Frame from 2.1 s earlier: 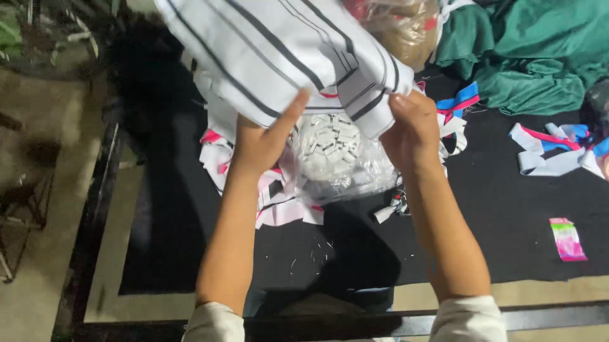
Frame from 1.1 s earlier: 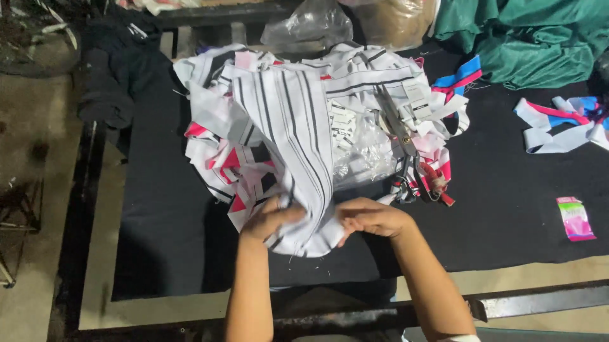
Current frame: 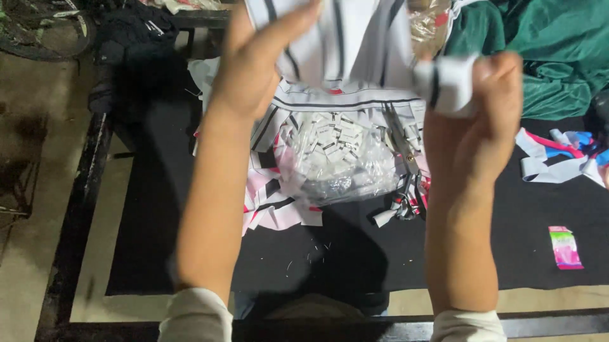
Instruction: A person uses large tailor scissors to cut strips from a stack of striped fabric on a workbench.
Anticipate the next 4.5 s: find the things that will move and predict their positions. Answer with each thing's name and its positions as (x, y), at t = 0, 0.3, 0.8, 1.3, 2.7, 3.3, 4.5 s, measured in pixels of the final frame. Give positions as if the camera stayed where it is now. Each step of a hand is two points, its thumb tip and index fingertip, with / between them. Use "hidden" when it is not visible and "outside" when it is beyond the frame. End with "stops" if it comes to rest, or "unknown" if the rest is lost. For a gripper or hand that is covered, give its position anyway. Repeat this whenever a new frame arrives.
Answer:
white fabric panel with black stripes: (347, 43) (318, 127) (317, 139) stops
large tailor scissors: (407, 157) (407, 157) (407, 157) (407, 157) (354, 242) (338, 275) (313, 272)
left hand: (312, 35)/(299, 10) (297, 142)/(282, 140) (299, 179)/(292, 180) (309, 183)/(300, 178) (295, 176)/(289, 188) (291, 174)/(286, 192) (292, 176)/(299, 181)
right hand: (475, 76)/(483, 80) (389, 161)/(396, 172) (386, 196)/(392, 191) (406, 202)/(422, 183) (382, 280)/(371, 286) (361, 315)/(346, 294) (339, 288)/(323, 279)

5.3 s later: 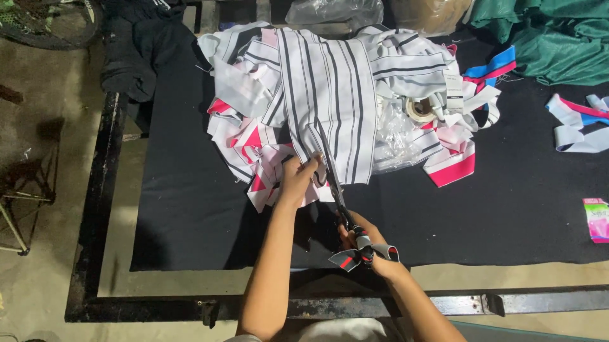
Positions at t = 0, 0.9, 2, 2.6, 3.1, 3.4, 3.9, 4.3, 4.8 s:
left hand: (317, 158)/(318, 161) (326, 168)/(323, 162) (308, 156)/(308, 157) (302, 150)/(296, 148) stops
right hand: (341, 228)/(332, 217) (348, 229)/(340, 232) (341, 235)/(337, 215) (346, 237)/(328, 228) (339, 234)/(335, 237) (346, 237)/(340, 242) (363, 248)/(327, 225) (339, 238)/(329, 223) (341, 239)/(329, 226)

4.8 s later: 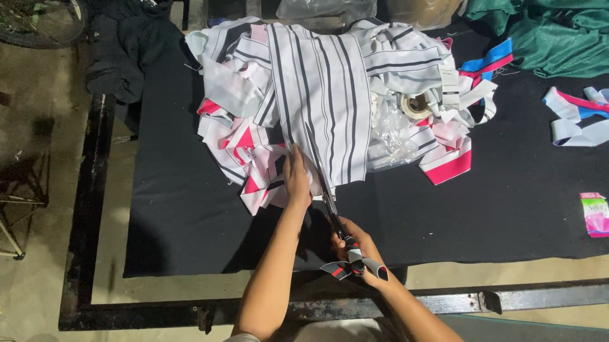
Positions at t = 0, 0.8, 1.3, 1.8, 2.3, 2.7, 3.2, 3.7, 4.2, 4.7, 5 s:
large tailor scissors: (329, 201) (331, 202) (331, 202) (331, 203) (331, 203) (331, 203) (332, 200) (333, 191) stops
right hand: (337, 241)/(325, 228) (345, 242)/(328, 221) (341, 241)/(328, 221) (338, 241)/(329, 223) (338, 240)/(330, 225) (336, 241)/(329, 224) (338, 236)/(328, 223) (337, 228)/(329, 214) stops

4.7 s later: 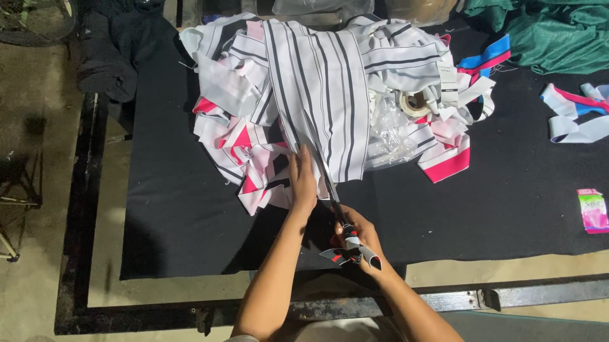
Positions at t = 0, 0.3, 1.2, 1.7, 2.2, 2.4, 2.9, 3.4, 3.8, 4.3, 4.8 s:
white fabric panel with black stripes: (319, 102) (318, 102) (318, 103) (318, 103) (316, 104) (317, 103) (315, 104) (314, 103) (317, 103) (329, 154) (379, 18)
large tailor scissors: (331, 188) (329, 187) (331, 191) (333, 193) (408, 225) (438, 159) (448, 127) (451, 135) (502, 174) stops
left hand: (303, 148)/(292, 155) (303, 149)/(292, 155) (303, 150)/(293, 155) (303, 149)/(294, 154) (289, 146)/(282, 148) (286, 145)/(277, 149) (275, 144)/(275, 140) (278, 145)/(279, 146) (294, 146)/(293, 149) (311, 216)/(306, 221) (305, 42)/(313, 22)
right hand: (333, 228)/(325, 215) (332, 227)/(327, 212) (331, 229)/(329, 214) (333, 230)/(329, 215) (417, 275)/(411, 237) (439, 209)/(446, 205) (435, 170)/(452, 149) (429, 179)/(442, 160) (359, 167)/(365, 161) (398, 205)/(384, 202) (463, 69)/(455, 29)

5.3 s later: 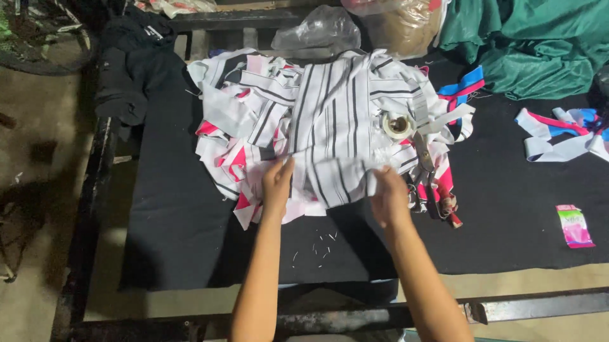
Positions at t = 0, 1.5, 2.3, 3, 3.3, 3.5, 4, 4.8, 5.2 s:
white fabric panel with black stripes: (333, 133) (329, 85) (322, 131) (322, 132) (324, 132) (324, 133) (323, 132) stops
large tailor scissors: (427, 163) (427, 163) (427, 163) (427, 163) (427, 163) (427, 163) (427, 163) (420, 149) (414, 157)
left hand: (293, 159)/(290, 157) (298, 91)/(291, 86) (313, 167)/(305, 163) (306, 169)/(300, 165) (314, 171)/(311, 168) (313, 174)/(309, 171) (312, 172)/(307, 169) (308, 165)/(302, 163) (307, 164)/(301, 164)
right hand: (379, 170)/(377, 169) (419, 90)/(411, 81) (383, 172)/(381, 175) (385, 172)/(382, 173) (386, 182)/(385, 179) (386, 187)/(385, 184) (413, 179)/(424, 173) (432, 190)/(442, 174) (435, 185)/(432, 173)

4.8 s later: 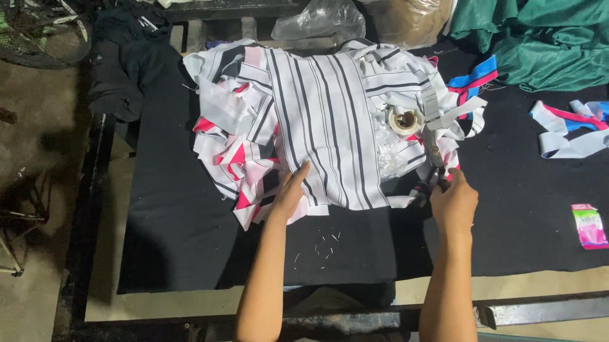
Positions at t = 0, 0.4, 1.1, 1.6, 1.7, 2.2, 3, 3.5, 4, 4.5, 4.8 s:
large tailor scissors: (435, 155) (432, 164) (428, 162) (427, 151) (420, 151) (375, 167) (350, 243) (354, 246) (341, 238) (323, 218) (318, 203)
left hand: (310, 163)/(304, 160) (309, 162)/(303, 161) (306, 163)/(300, 164) (303, 167)/(301, 166) (307, 171)/(305, 166) (300, 166)/(299, 173) (297, 161)/(295, 176) (298, 162)/(290, 181) (295, 163)/(298, 173) (294, 169)/(285, 162) (297, 169)/(288, 163)
right hand: (440, 188)/(452, 171) (444, 183)/(441, 169) (455, 160)/(419, 175) (453, 205)/(407, 159) (440, 215)/(394, 163) (422, 180)/(367, 186) (371, 291)/(345, 264) (380, 286)/(349, 267) (357, 282)/(336, 264) (328, 258)/(319, 258) (327, 243)/(314, 242)

